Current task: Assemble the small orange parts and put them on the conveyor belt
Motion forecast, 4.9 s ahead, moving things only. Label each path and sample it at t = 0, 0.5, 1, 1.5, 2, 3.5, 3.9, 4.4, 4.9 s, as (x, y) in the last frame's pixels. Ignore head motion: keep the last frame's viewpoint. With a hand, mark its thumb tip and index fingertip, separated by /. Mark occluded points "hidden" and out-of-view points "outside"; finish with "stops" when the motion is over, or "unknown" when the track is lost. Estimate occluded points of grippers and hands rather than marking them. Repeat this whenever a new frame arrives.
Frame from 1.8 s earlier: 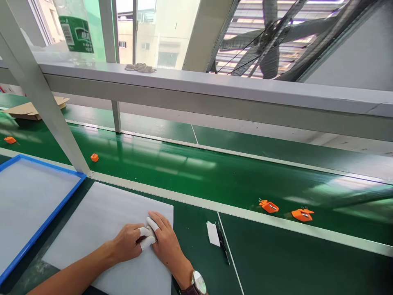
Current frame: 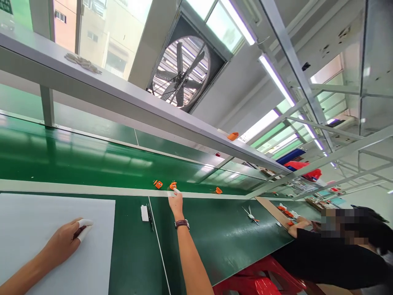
small orange plug adapter: (158, 184) (158, 184) (144, 182) (114, 218) (120, 225) (132, 206) stops
small orange plug adapter: (173, 186) (167, 184) (151, 183) (123, 220) (126, 236) (134, 251) (122, 236) (77, 232) (82, 220)
left hand: (83, 231)/(92, 227) (85, 230)/(94, 227) (85, 229)/(93, 229) (84, 229)/(92, 229) (82, 231)/(90, 229) (128, 209)/(136, 201) (106, 231)/(113, 220) (82, 237)/(93, 223) (86, 227)/(91, 221)
right hand: (169, 189)/(172, 186) (165, 181)/(166, 179) (147, 185)/(148, 179) (127, 223)/(125, 210) (129, 228)/(131, 209) (128, 250)/(132, 227) (110, 238)/(119, 214) (87, 234)/(82, 225) (94, 231)/(90, 222)

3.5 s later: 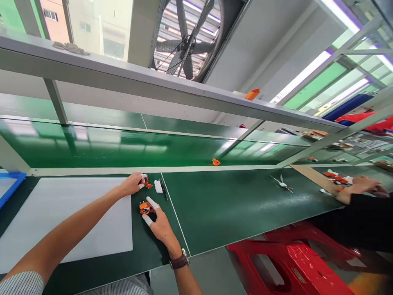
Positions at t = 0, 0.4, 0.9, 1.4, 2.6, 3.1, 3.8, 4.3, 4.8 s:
small orange plug adapter: (146, 208) (132, 196) (92, 192) (94, 181) (97, 179) (98, 178) (99, 180) (90, 165) (63, 159)
left hand: (142, 184)/(148, 177) (123, 199)/(129, 192) (105, 204)/(113, 195) (107, 198)/(111, 194) (108, 199)/(113, 192) (106, 195)/(110, 191) (104, 195)/(103, 187) (91, 170)/(86, 163) unknown
right hand: (146, 215)/(147, 197) (128, 206)/(133, 187) (108, 201)/(103, 195) (114, 200)/(109, 192) (111, 199)/(109, 188) (116, 195)/(112, 188) (115, 199)/(107, 193) (115, 200)/(108, 196) (116, 200)/(109, 197)

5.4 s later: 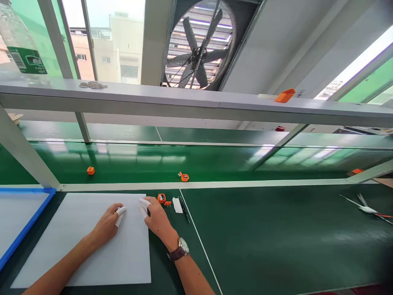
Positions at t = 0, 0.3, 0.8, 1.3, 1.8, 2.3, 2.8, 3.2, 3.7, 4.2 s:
small orange plug adapter: (162, 198) (161, 199) (122, 217) (124, 217) (122, 218) (123, 221) (123, 219) (124, 219) (125, 218) (128, 219)
small orange plug adapter: (185, 177) (185, 177) (185, 177) (162, 183) (155, 206) (160, 203) stops
left hand: (114, 223)/(127, 212) (119, 220)/(126, 212) (124, 220)/(129, 216) (123, 220)/(128, 219) (123, 224)/(127, 214) (122, 224)/(128, 214) (122, 214)/(125, 209) (121, 213)/(124, 210) (122, 216)/(126, 208) (122, 217)/(126, 209)
right hand: (144, 209)/(139, 200) (160, 203)/(160, 194) (154, 192)/(154, 180) (161, 188)/(161, 180) (149, 216)/(146, 198) (127, 222)/(120, 215) (128, 221)/(122, 213) (127, 221)/(121, 212) (127, 218)/(122, 211) (124, 218)/(124, 208)

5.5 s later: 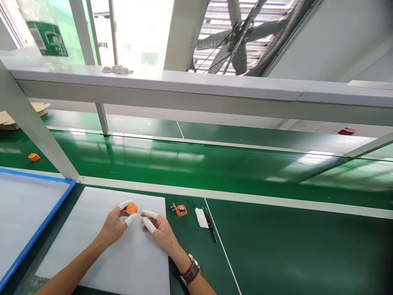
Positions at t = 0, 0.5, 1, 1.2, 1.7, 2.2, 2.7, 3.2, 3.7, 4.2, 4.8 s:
small orange plug adapter: (131, 209) (119, 175) (62, 173) stops
small orange plug adapter: (181, 211) (181, 211) (181, 211) (180, 211) (145, 220) (138, 222) (140, 223) (141, 224) (140, 227) (140, 227) (138, 220)
left hand: (135, 213)/(134, 202) (125, 171)/(121, 166) (132, 223)/(138, 214) (135, 230)/(140, 220) (136, 228)/(144, 219) (132, 230)/(136, 217) (135, 224)/(138, 220) (135, 226)/(141, 217) (136, 230)/(141, 218) (136, 228)/(142, 217) (134, 221)/(137, 210)
right hand: (145, 218)/(141, 214) (143, 225)/(139, 221) (154, 226)/(147, 215) (180, 219)/(178, 200) (141, 230)/(143, 206) (141, 228)/(137, 216) (142, 227)/(138, 219) (140, 229)/(136, 221) (138, 228)/(136, 216) (139, 227)/(136, 215) (148, 220)/(143, 210)

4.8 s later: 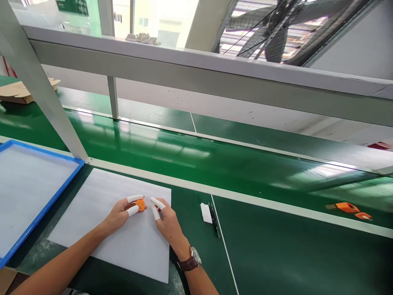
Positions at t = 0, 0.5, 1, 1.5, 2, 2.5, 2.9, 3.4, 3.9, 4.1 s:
small orange plug adapter: (141, 205) (151, 206) (143, 160) (104, 142) stops
left hand: (141, 207)/(144, 197) (142, 206)/(141, 194) (140, 158)/(137, 152) (147, 186)/(146, 180) (149, 202)/(147, 205) (143, 199)/(140, 205) (147, 196)/(143, 208) (148, 196)/(150, 201) (149, 197)/(150, 201) (149, 200)/(151, 202)
right hand: (154, 207)/(150, 198) (156, 206)/(151, 196) (157, 207)/(150, 202) (157, 207)/(151, 205) (155, 207)/(149, 203) (146, 200)/(140, 195) (149, 208)/(140, 205) (153, 215)/(142, 208) (152, 212)/(142, 208) (152, 211)/(142, 208)

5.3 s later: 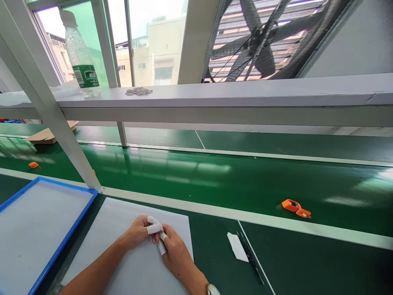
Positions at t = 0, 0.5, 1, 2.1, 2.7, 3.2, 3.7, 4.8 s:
small orange plug adapter: (292, 206) (292, 206) (292, 206) (292, 206) (216, 204) (205, 204) hidden (125, 257)
left hand: (162, 227)/(162, 234) (161, 228)/(163, 232) (161, 228)/(163, 233) (163, 228)/(163, 233) (162, 230)/(164, 235) (161, 229)/(164, 234) (162, 255)/(171, 241) (158, 242)/(161, 236)
right hand: (169, 248)/(156, 242) (168, 247)/(156, 242) (165, 241)/(156, 240) (163, 242)/(155, 241) (214, 204)/(222, 195) (212, 198)/(213, 194) (167, 252)/(162, 235) (166, 250)/(162, 241)

